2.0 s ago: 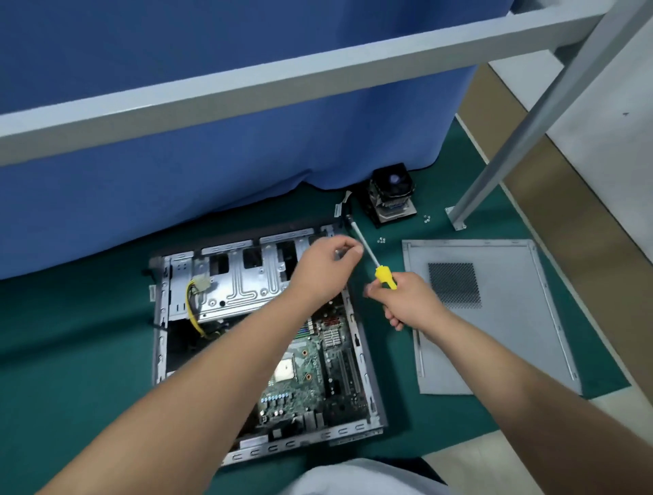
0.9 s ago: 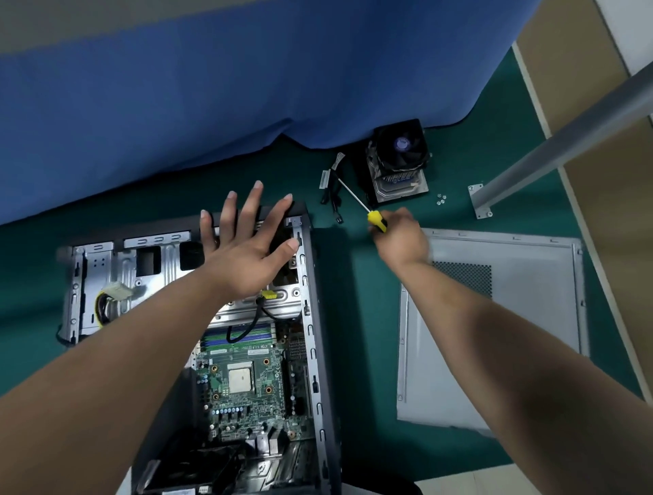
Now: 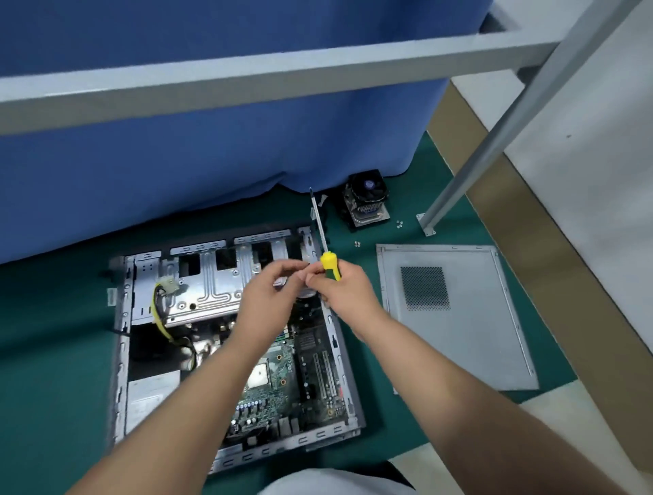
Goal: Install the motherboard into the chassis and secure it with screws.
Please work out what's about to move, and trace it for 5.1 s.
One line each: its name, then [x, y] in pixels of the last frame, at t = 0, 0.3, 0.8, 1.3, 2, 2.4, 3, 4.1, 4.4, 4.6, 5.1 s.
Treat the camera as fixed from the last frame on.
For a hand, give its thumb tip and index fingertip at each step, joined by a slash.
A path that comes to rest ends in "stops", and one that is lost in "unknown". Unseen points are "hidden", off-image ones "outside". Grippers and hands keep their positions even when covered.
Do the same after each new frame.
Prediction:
yellow and green screwdriver: [330, 261] [307, 293] [278, 309] [261, 312] [270, 305] [271, 307] [267, 311] [304, 321] [299, 329] stops
small silver screw: hidden [273, 318] [244, 318] [192, 324] [195, 326] [199, 324] [201, 325] [278, 348] stops
left hand: [304, 272]/[310, 267] [267, 323]/[273, 318] [234, 320]/[239, 315] [194, 322]/[193, 316] [197, 332]/[214, 317] [200, 332]/[209, 320] [201, 335]/[206, 324] [201, 358]/[201, 324] [196, 363]/[202, 343] [195, 364]/[202, 351] [193, 367]/[198, 361]
right hand: [305, 274]/[308, 277] [268, 324]/[279, 317] [250, 335]/[256, 336] [287, 311]/[292, 292] [300, 296]/[308, 279] [301, 299]/[307, 289] [296, 305]/[303, 290] [316, 306]/[326, 291] [303, 322]/[311, 297] [300, 321]/[306, 296] [297, 323]/[303, 300]

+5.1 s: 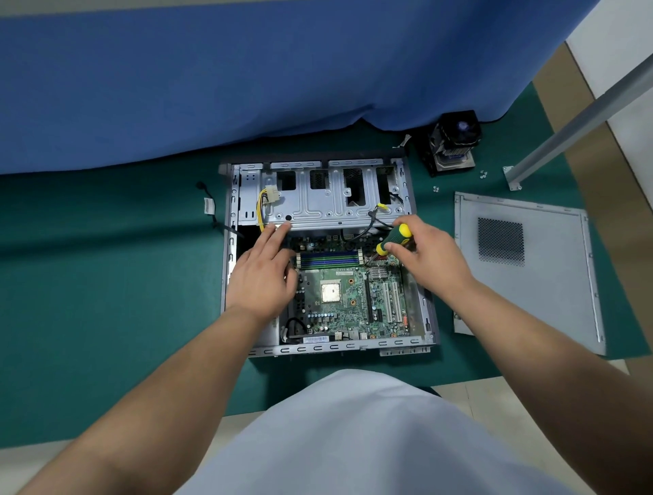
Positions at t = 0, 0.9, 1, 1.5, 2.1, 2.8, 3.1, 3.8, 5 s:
yellow and green screwdriver: [383, 249] [373, 250] [371, 249] [370, 248] [372, 251] [372, 251] [375, 250] [388, 243] [448, 177]
left hand: [290, 267]/[290, 266] [290, 267]/[289, 274] [289, 267]/[288, 275] [289, 267]/[288, 276] [289, 267]/[288, 276] [289, 266]/[288, 277] [290, 267]/[291, 274] [361, 240]/[367, 242] [403, 170]/[400, 144]
right hand: [387, 244]/[394, 225] [361, 232]/[377, 220] [367, 243]/[362, 227] [382, 251]/[363, 238] [367, 238]/[385, 233] [375, 240]/[378, 236] [376, 236]/[378, 231] [417, 251]/[416, 245] [441, 184]/[441, 187]

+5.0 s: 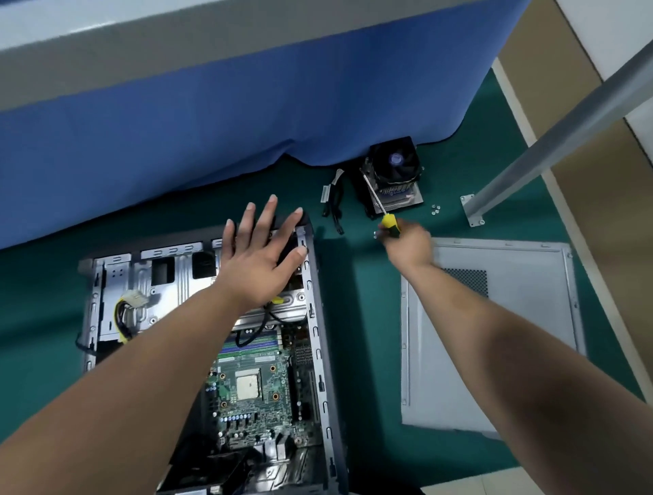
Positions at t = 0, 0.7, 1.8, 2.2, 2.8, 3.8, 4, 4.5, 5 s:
yellow and green screwdriver: [389, 220] [380, 218] [237, 402] [216, 437] [238, 379] [236, 383] [234, 383] [246, 374] [261, 378]
small silver screw: hidden hidden [194, 441] [141, 384] [142, 396] [155, 386] [159, 382] [162, 373] [172, 379]
left hand: [301, 247]/[297, 210] [300, 245]/[297, 209] [182, 446]/[186, 436] [134, 381]/[133, 377] [146, 404]/[154, 393] [155, 394]/[155, 384] [155, 393]/[159, 378] [159, 396]/[172, 371] [169, 424]/[176, 417]
right hand: [380, 231]/[383, 233] [377, 224]/[383, 225] [194, 424]/[205, 431] [204, 462]/[224, 450] [266, 380]/[283, 358] [258, 384]/[290, 362] [255, 378]/[285, 368] [271, 368]/[291, 365] [280, 378]/[302, 365]

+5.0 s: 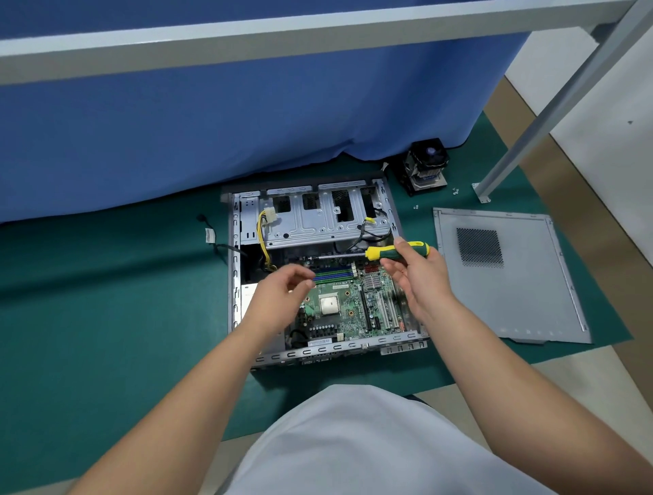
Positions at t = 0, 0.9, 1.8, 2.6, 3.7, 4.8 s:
yellow and green screwdriver: [373, 253] [370, 282] [328, 299] [313, 311] [295, 327] [292, 330]
small silver screw: [308, 258] [317, 307] [303, 326] [296, 335] hidden hidden
left hand: [309, 285]/[313, 281] [282, 307]/[279, 307] [292, 273]/[289, 272] [291, 273]/[288, 272] [279, 284]/[277, 271] [304, 345]/[298, 317]
right hand: [395, 240]/[399, 247] [388, 263]/[397, 267] [334, 286]/[342, 276] [317, 303]/[321, 285] [291, 333]/[294, 310] [282, 337]/[289, 309]

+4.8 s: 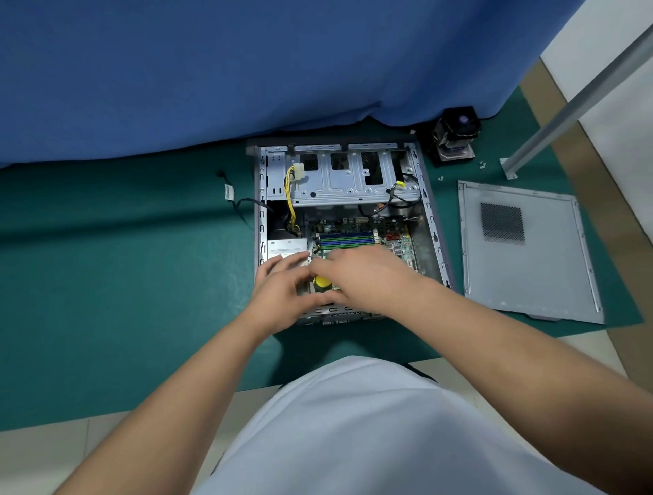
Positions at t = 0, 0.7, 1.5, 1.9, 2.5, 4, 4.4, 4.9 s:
yellow and green screwdriver: [321, 286] [322, 281] [318, 286] [319, 284] [367, 245] [448, 168] [440, 174] [466, 167]
left hand: [332, 301]/[324, 275] [333, 302]/[317, 282] [329, 301]/[326, 268] [326, 293]/[322, 279] [355, 258]/[357, 252] [382, 160]/[377, 135] [381, 161]/[375, 136] [388, 157]/[378, 138]
right hand: [314, 291]/[320, 265] [299, 286]/[331, 267] [322, 283]/[312, 254] [321, 280]/[315, 256] [389, 223]/[402, 210] [446, 176]/[445, 176] [439, 178]/[440, 179] [448, 176]/[448, 174]

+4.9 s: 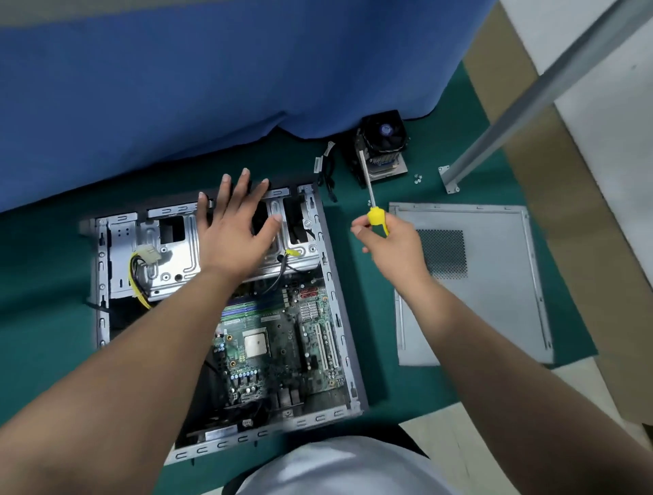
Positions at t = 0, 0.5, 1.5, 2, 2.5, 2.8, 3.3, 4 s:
yellow and green screwdriver: [377, 216] [336, 286] [269, 337] [287, 300] [284, 301] [284, 304] [286, 304] [311, 310]
small silver screw: [354, 229] [300, 315] [195, 308] [201, 318] [202, 311] [204, 312] [212, 311] [251, 335]
left hand: [275, 214]/[263, 184] [290, 319]/[296, 310] [192, 311]/[189, 303] [201, 321]/[198, 315] [200, 321]/[205, 305] [202, 322]/[204, 309] [207, 321]/[221, 306] [185, 328]/[196, 304]
right hand: [357, 228]/[354, 228] [298, 319]/[309, 309] [288, 336]/[287, 308] [320, 296]/[334, 271] [319, 298]/[326, 285] [319, 300]/[327, 291] [316, 295]/[326, 289] [342, 294]/[354, 287]

